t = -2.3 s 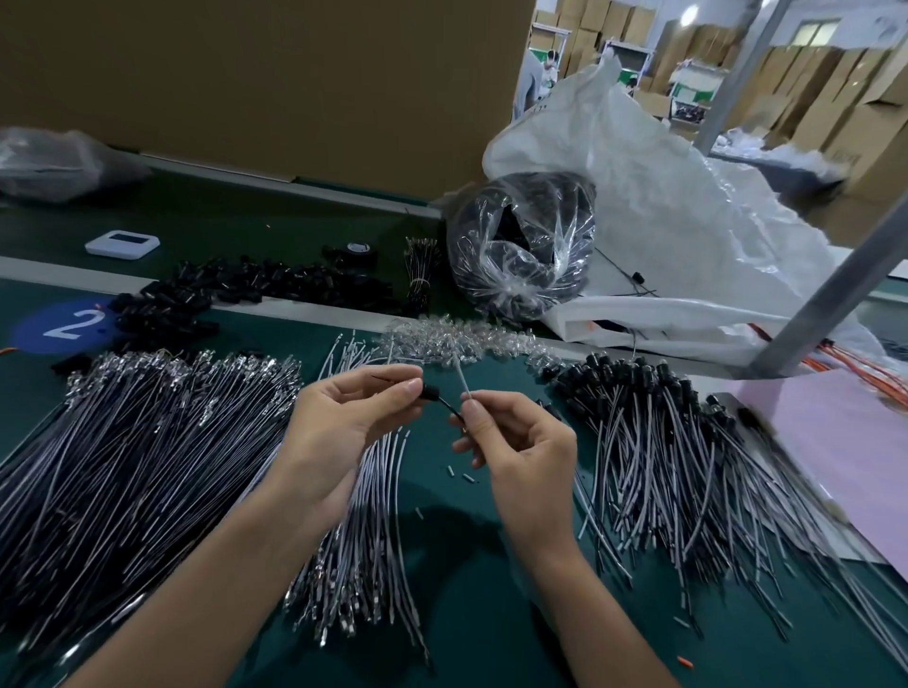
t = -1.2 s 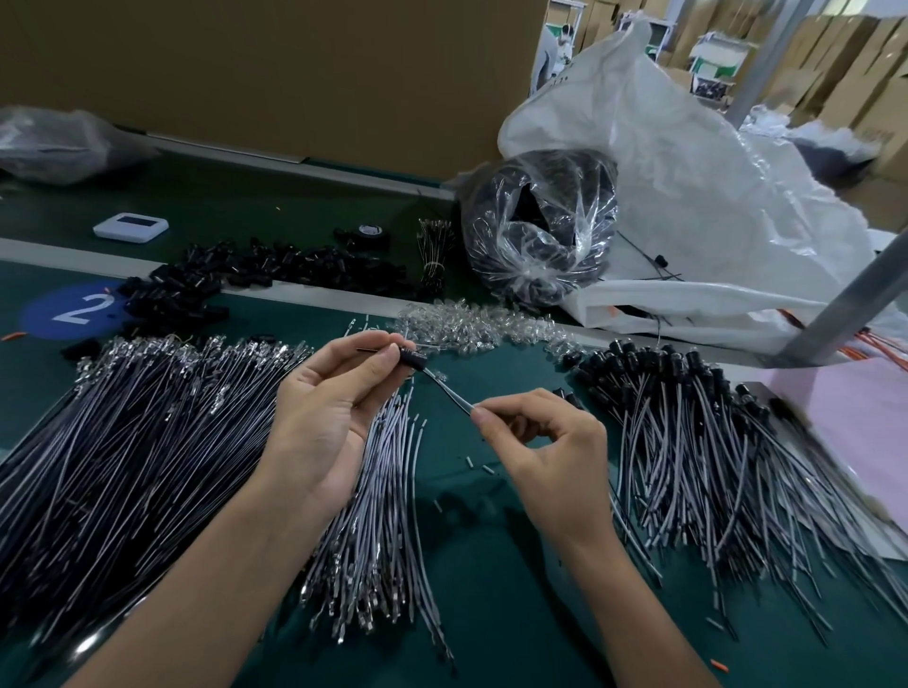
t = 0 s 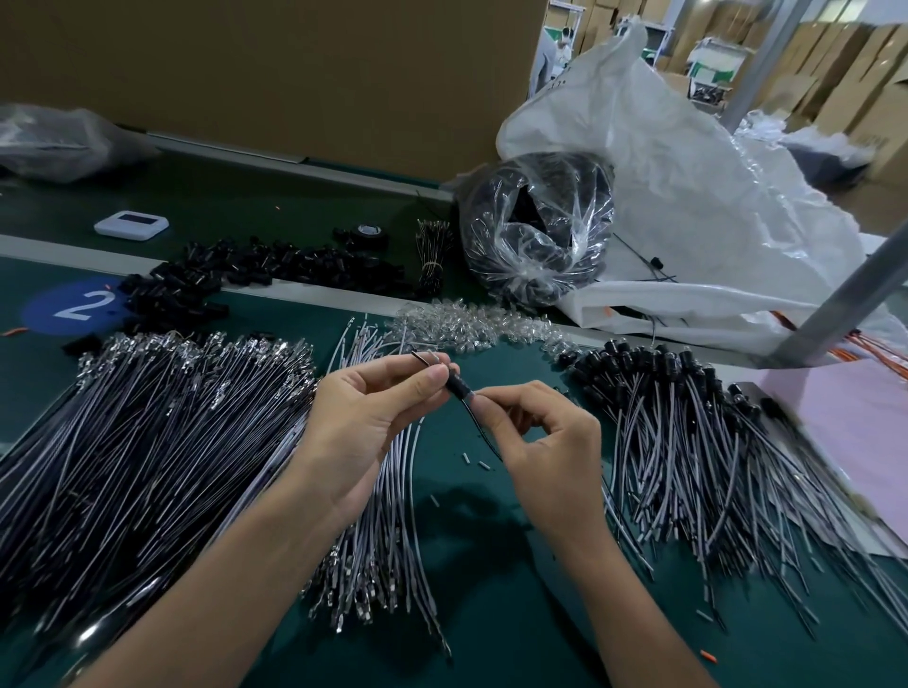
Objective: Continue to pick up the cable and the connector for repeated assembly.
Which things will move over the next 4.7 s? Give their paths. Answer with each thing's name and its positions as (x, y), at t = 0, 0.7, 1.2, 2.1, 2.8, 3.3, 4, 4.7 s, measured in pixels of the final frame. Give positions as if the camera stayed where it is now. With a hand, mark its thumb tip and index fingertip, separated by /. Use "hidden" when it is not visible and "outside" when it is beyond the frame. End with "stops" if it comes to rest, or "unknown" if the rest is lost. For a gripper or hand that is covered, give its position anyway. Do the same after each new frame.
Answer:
two-wire cable with black connector: (460, 389) (467, 391) (505, 354) (460, 404) stops
left hand: (441, 377)/(450, 363) (424, 353)/(431, 346) (395, 354)/(399, 343) (464, 377)/(454, 332) (462, 371)/(461, 358) (452, 374)/(455, 355) (455, 373)/(462, 359) (452, 375)/(466, 360)
right hand: (473, 401)/(470, 398) (463, 406)/(472, 394) (558, 363)/(555, 351) (453, 416)/(444, 421) (453, 408)/(449, 410) (455, 404)/(460, 421) (459, 406)/(454, 420) (466, 403)/(454, 411)

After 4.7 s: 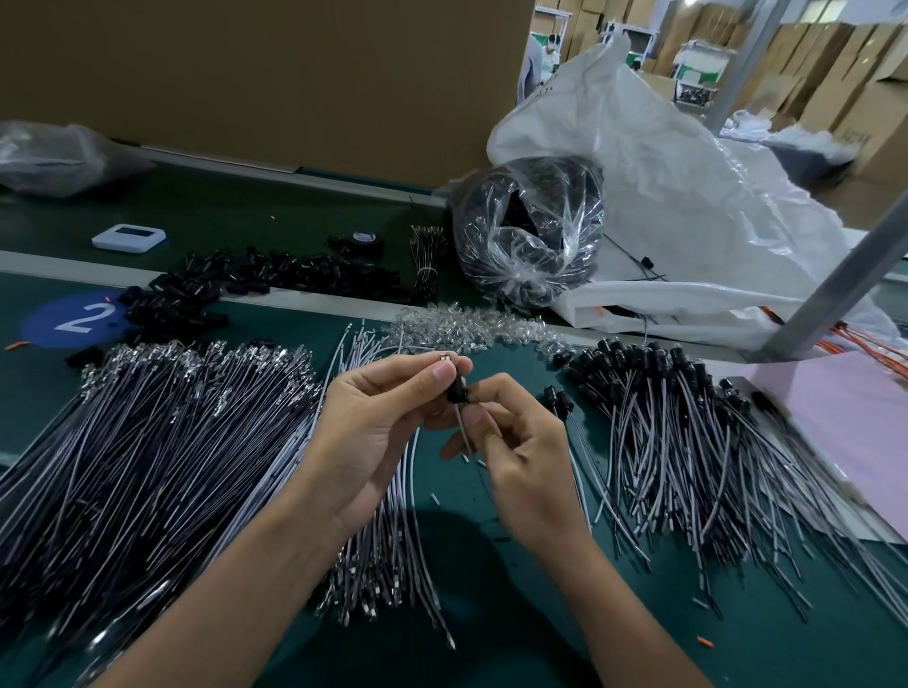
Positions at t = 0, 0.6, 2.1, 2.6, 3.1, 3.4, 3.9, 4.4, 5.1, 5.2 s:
two-wire cable with black connector: (458, 397) (470, 386) (430, 395) (460, 390) (478, 405) (482, 405) (493, 417) (666, 367) hidden hidden
small clear bulb: hidden hidden hidden (484, 375) (491, 393) (497, 398) (506, 411) (682, 342) hidden hidden
left hand: (450, 375)/(463, 361) (490, 404)/(486, 364) (445, 387)/(449, 381) (464, 401)/(464, 389) (477, 421)/(488, 400) (483, 417)/(489, 400) (489, 432)/(496, 412) (477, 364)/(510, 366) (463, 366)/(497, 383) (465, 367)/(500, 387)
right hand: (464, 403)/(453, 411) (460, 401)/(450, 405) (467, 351)/(457, 351) (488, 377)/(481, 361) (496, 396)/(491, 375) (500, 403)/(495, 391) (501, 417)/(497, 393) (683, 342)/(653, 350) (658, 405)/(724, 383) (650, 427)/(718, 396)

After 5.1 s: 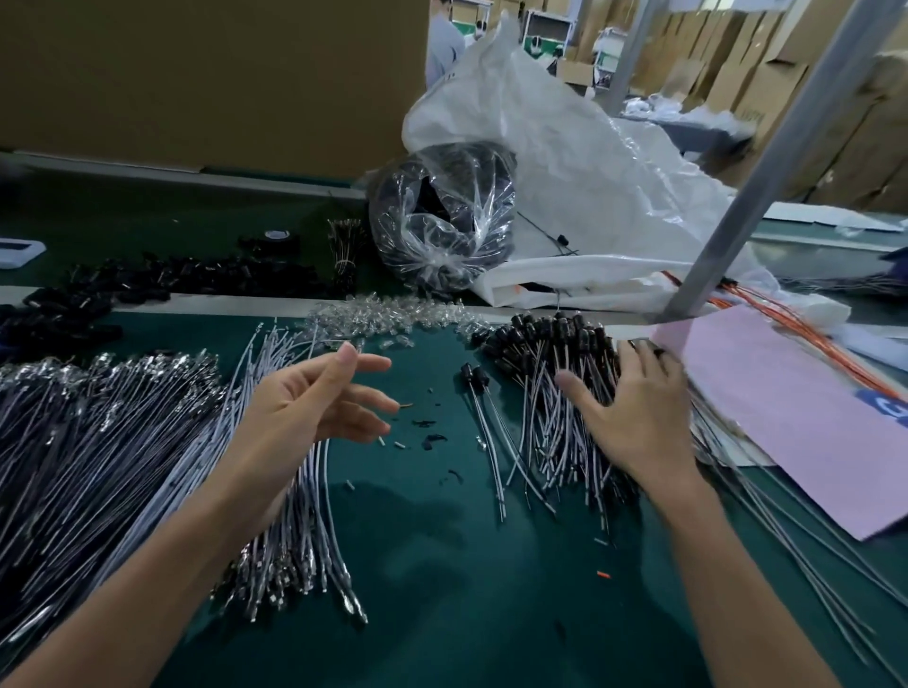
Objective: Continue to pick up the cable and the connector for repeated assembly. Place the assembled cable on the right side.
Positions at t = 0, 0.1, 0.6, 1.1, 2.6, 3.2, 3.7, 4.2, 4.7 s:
long cables with black connectors: (745, 475) (745, 475) (745, 475) (755, 487) (713, 435) (727, 449) (727, 449) (730, 454) (731, 460)
left hand: (347, 349)/(392, 363) (350, 350)/(395, 367) (356, 353)/(398, 373) (364, 365)/(404, 387) (372, 365)/(411, 392) (379, 370)/(415, 398) (384, 374)/(417, 400) (389, 378)/(420, 404) (389, 379)/(418, 406)
right hand: (558, 369)/(621, 344) (551, 390)/(618, 356) (520, 406)/(586, 357) (619, 365)/(661, 390) (725, 504)/(715, 504) (795, 408)/(765, 411) (779, 482)/(786, 436) (676, 456)/(708, 444) (660, 413)/(667, 427)

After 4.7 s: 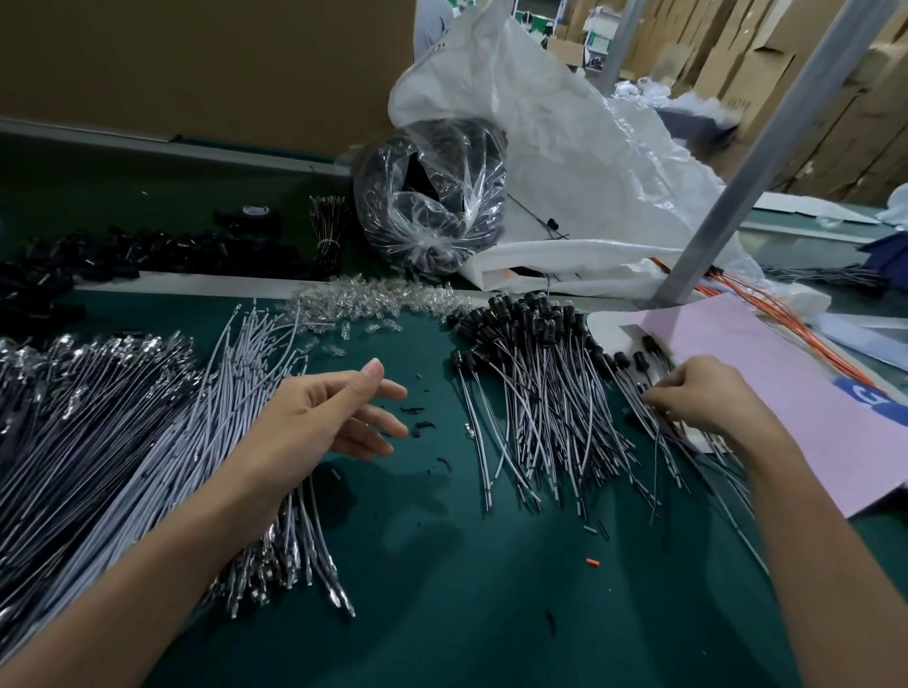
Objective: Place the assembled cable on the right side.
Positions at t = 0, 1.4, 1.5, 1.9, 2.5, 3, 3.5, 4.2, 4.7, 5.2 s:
pile of cables with black connectors: (549, 390) (549, 390) (549, 390) (549, 390) (549, 390) (546, 386) (534, 379) (515, 365) (496, 362) (496, 362)
long cables with black connectors: (717, 447) (719, 455) (662, 418) stops
left hand: (377, 366)/(407, 393) (383, 369)/(412, 398) (383, 370)/(413, 399) (385, 372)/(413, 403) (386, 372)/(417, 401) (373, 361)/(407, 395) (378, 366)/(411, 400) (383, 369)/(413, 403) (269, 312)/(306, 318) (268, 373)/(252, 363)
right hand: (648, 400)/(655, 415) (668, 369)/(667, 356) (641, 379)/(649, 385) (614, 375)/(610, 394) (667, 328)/(671, 325) (568, 315)/(583, 359) (508, 343)/(604, 322) (478, 361)/(545, 303) (441, 337)/(498, 266) (297, 433)/(320, 452)

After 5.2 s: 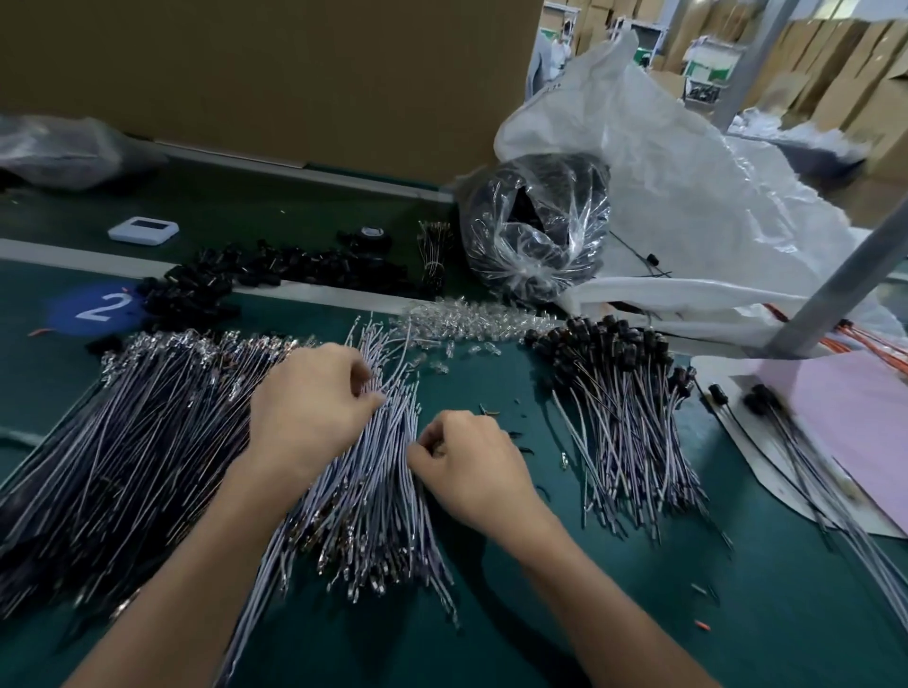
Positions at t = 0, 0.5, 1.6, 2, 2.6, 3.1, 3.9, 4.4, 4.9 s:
gray wire: hidden (467, 407) (528, 386) (495, 396) (504, 381) (480, 380) (508, 361) (495, 369) (469, 376)
black wire: hidden hidden (341, 275) (472, 394) (492, 379) (472, 382) (489, 371) (487, 383) (475, 384)
black connector: hidden hidden hidden hidden hidden hidden (424, 350) (454, 376) (456, 373)
left hand: (389, 382)/(374, 370) (354, 360)/(339, 353) (321, 292)/(324, 276) (493, 450)/(495, 453) (373, 325)/(392, 318) (221, 310)/(226, 302) (429, 365)/(436, 339) (457, 389)/(470, 364) (452, 349)/(430, 338)
right hand: (408, 440)/(424, 461) (461, 403)/(453, 392) (534, 363)/(515, 359) (494, 391)/(478, 388) (496, 385)/(494, 384) (480, 392)/(478, 392) (512, 374)/(510, 368) (497, 378)/(494, 376) (477, 388)/(476, 379)

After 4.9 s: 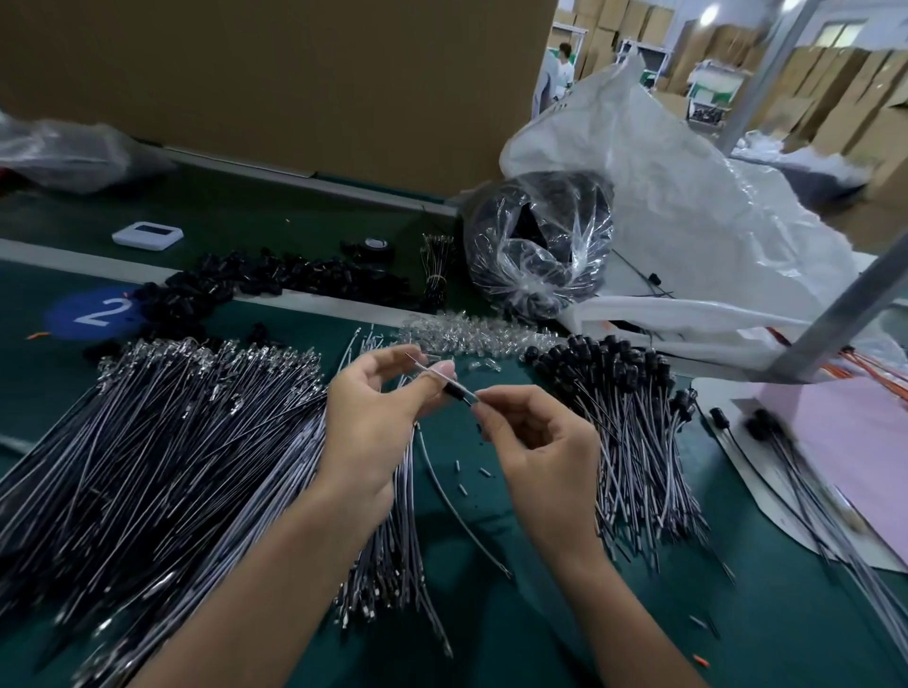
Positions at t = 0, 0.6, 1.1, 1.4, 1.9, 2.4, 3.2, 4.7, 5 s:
gray wire: (468, 394) (471, 391) (471, 389) (466, 393) (479, 390) (484, 397) (491, 399) (501, 387) (525, 472)
black wire: (474, 403) (468, 398) (468, 394) (463, 396) (476, 394) (481, 401) (488, 401) (508, 388) (529, 478)
black connector: (455, 392) (412, 350) (435, 363) (436, 369) (457, 378) (466, 384) (480, 393) (591, 367) hidden
left hand: (452, 367)/(430, 355) (393, 338)/(393, 331) (420, 347)/(419, 341) (423, 351)/(423, 343) (444, 361)/(436, 346) (457, 367)/(445, 351) (472, 380)/(461, 361) (414, 355)/(401, 335) (502, 390)/(512, 388)
right hand: (476, 407)/(475, 398) (483, 405)/(489, 408) (483, 400)/(484, 409) (479, 401)/(474, 411) (488, 395)/(482, 407) (493, 396)/(486, 405) (492, 401)/(491, 400) (597, 363)/(586, 358) (495, 405)/(497, 362)

